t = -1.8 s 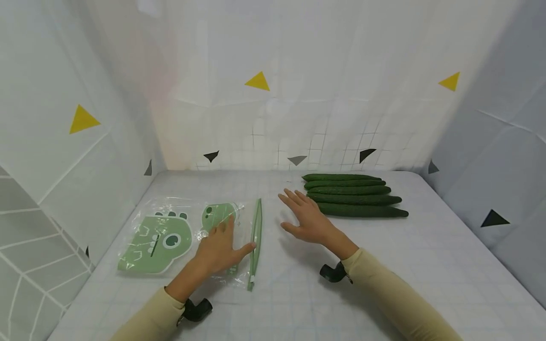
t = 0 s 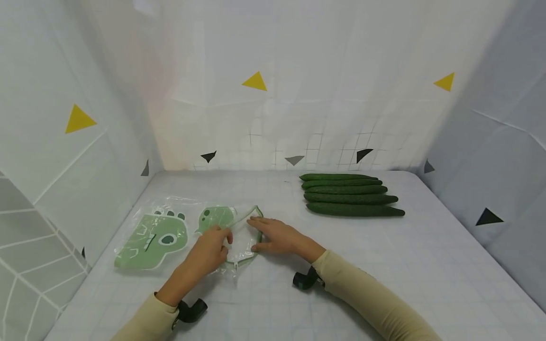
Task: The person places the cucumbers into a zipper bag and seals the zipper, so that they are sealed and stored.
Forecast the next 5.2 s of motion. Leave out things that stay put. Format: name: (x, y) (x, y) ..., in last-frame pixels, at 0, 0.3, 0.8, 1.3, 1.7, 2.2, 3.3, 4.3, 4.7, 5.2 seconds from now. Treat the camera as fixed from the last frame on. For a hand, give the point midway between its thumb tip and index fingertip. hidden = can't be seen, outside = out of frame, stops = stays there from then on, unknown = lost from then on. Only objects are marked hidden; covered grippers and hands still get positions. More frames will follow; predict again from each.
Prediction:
left hand: (232, 248) (226, 230) (232, 229) (238, 230) (231, 228) (235, 226) stops
right hand: (256, 235) (255, 234) (257, 228) (255, 233) (256, 232) (268, 221) (359, 200) (383, 211) (385, 214) (376, 211)

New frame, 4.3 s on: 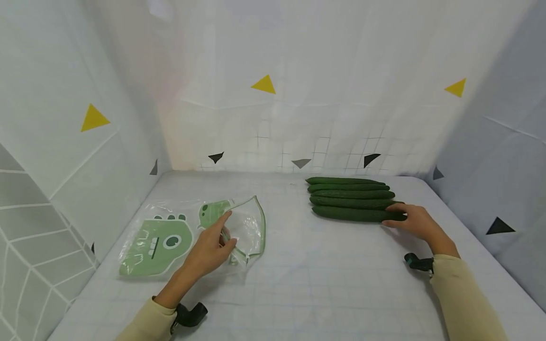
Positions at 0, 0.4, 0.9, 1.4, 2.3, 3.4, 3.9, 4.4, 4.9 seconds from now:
long green cucumber: (360, 215) (360, 216) (353, 216) (338, 206) (304, 216) (266, 216) (258, 215) (240, 217) (235, 220)
right hand: (390, 216) (392, 219) (383, 216) (368, 211) (336, 217) (300, 217) (291, 217) (271, 220) (271, 224)

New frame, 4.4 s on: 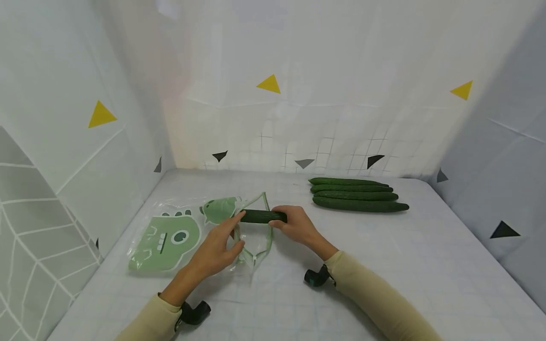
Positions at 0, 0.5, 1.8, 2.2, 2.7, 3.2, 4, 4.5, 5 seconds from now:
long green cucumber: (244, 215) (239, 218) (232, 215) (222, 212) (219, 209) stops
right hand: (274, 219) (274, 224) (266, 222) (259, 219) (254, 218) (264, 216) (268, 226) (281, 221) (332, 205)

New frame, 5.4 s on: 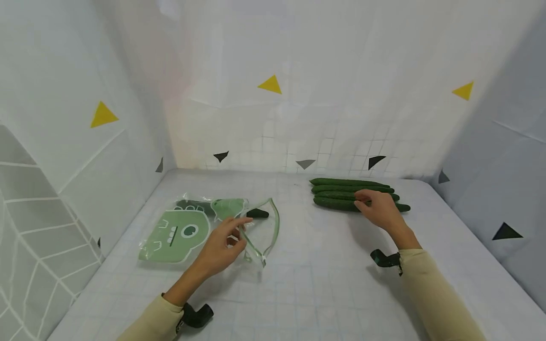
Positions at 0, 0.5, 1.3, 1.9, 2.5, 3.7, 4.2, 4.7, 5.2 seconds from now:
long green cucumber: (356, 206) (356, 206) (359, 208) (359, 208) (355, 206) (339, 197) (326, 207) (314, 212) (300, 218)
right hand: (361, 199) (391, 201) (393, 213) (392, 213) (388, 210) (374, 200) (363, 207) (351, 212) (339, 216)

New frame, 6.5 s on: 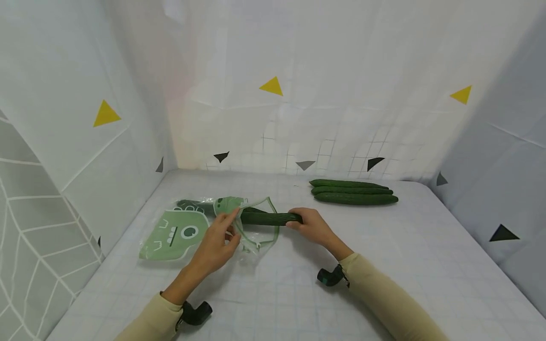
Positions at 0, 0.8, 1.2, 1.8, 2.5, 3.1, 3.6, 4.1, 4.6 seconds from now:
long green cucumber: (254, 218) (258, 223) (259, 222) (249, 216) (238, 218) (223, 216) stops
right hand: (292, 220) (300, 230) (300, 225) (287, 221) (269, 221) (260, 220) (266, 224) (307, 206) (358, 194)

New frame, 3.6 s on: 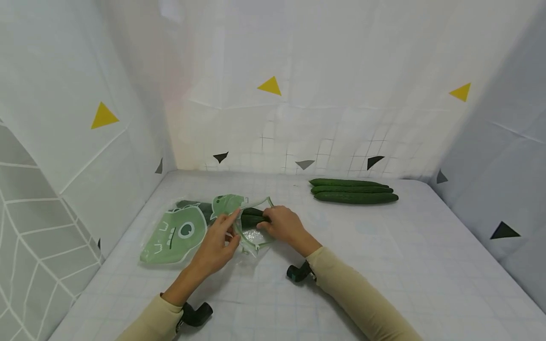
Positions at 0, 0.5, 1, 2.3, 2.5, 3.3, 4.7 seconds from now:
long green cucumber: (356, 198) (356, 198) (356, 198) (356, 200) (357, 201) (352, 199) (298, 220)
right hand: (266, 225) (307, 206) (358, 193) (388, 205) (388, 206) (384, 206) (336, 221)

